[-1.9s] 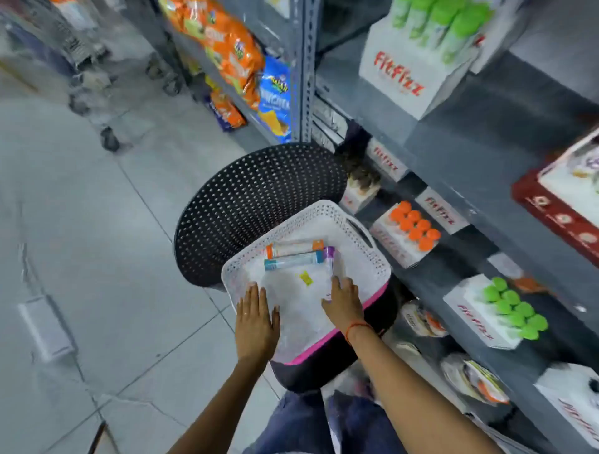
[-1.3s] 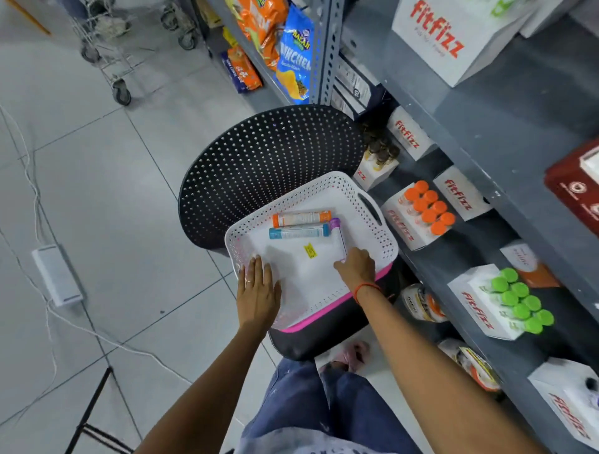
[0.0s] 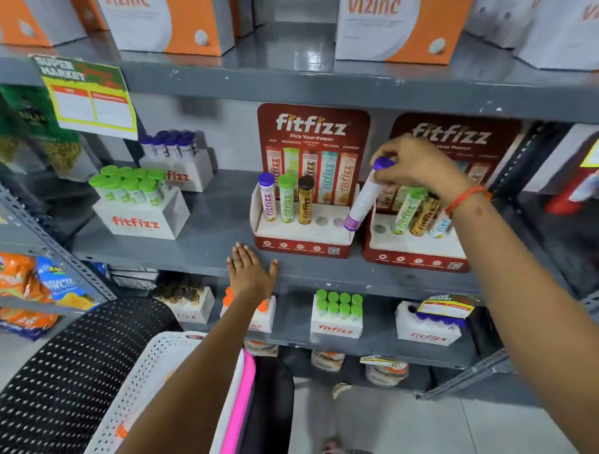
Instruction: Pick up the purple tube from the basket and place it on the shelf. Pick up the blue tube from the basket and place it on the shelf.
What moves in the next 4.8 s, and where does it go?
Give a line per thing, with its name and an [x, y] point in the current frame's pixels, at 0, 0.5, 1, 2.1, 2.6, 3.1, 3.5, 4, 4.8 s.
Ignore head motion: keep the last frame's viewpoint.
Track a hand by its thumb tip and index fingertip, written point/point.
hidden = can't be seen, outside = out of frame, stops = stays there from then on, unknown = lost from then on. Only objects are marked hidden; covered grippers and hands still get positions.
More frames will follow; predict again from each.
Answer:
purple-capped tube: [368, 195] [483, 168] [539, 184] [551, 177] [548, 189] [542, 195] [557, 202] stops
blue-capped tube: [302, 196] [302, 196] [302, 196] [302, 196] [302, 196] [302, 196] [302, 196] [302, 196] [211, 311]
left hand: [275, 260]/[244, 244] [307, 227]/[277, 206] [339, 223]/[309, 199] [342, 220]/[313, 196] [345, 224]/[316, 199] [346, 226]/[317, 201] [376, 203]/[352, 179] [360, 242]/[340, 225] [186, 362]/[164, 355]
right hand: [376, 178]/[372, 171] [491, 132]/[492, 129] [524, 165]/[533, 138] [533, 161]/[535, 141] [517, 175]/[512, 157] [508, 189]/[510, 163] [461, 182]/[479, 165] [389, 246]/[402, 234] [247, 305]/[240, 294]

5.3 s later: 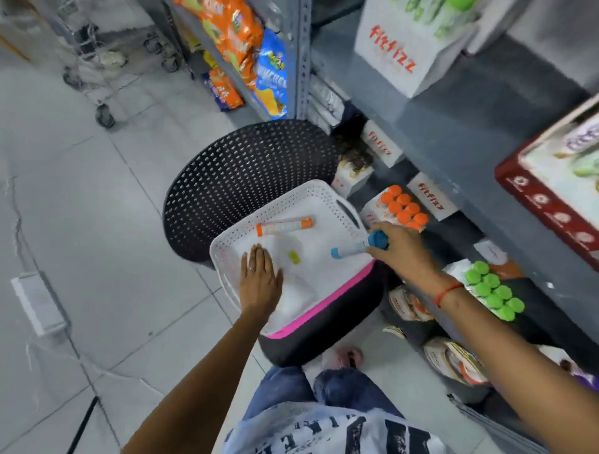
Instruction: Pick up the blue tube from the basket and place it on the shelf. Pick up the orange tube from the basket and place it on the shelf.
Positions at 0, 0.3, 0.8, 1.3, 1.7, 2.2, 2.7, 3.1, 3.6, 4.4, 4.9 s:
blue-capped tube: [359, 246] [384, 251] [579, 249] outside hidden hidden outside [495, 196] stops
orange-capped tube: [285, 226] [285, 226] [285, 226] [285, 226] [285, 226] [285, 226] [285, 226] [285, 226] [285, 226] [379, 207] [344, 209]
left hand: [279, 266]/[259, 253] [322, 253]/[305, 230] [394, 234]/[370, 201] outside outside outside outside outside outside [322, 241]/[300, 213] [288, 257]/[267, 231]
right hand: [369, 249]/[373, 235] [388, 248]/[394, 232] [585, 244]/[591, 223] outside outside outside outside outside outside [362, 202]/[353, 191] [345, 198]/[348, 192]

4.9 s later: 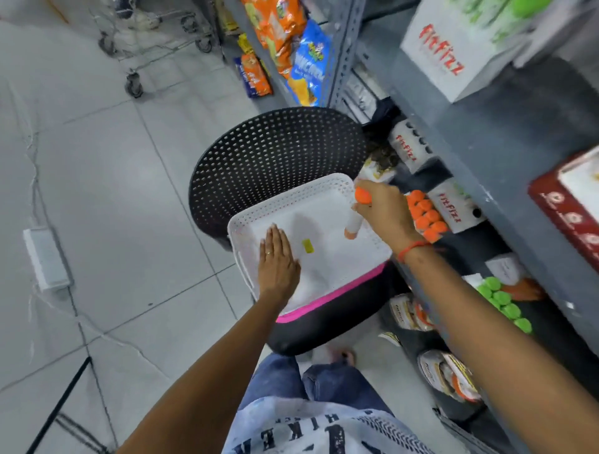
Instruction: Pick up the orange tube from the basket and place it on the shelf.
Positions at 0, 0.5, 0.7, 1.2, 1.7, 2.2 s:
orange-capped tube: [357, 213] [452, 237] outside hidden hidden hidden
left hand: [296, 256]/[277, 229] [351, 246]/[334, 219] [381, 254]/[355, 220] [556, 325]/[540, 257] outside outside
right hand: [360, 203]/[363, 197] [442, 202]/[455, 189] [545, 201]/[562, 196] outside outside unknown

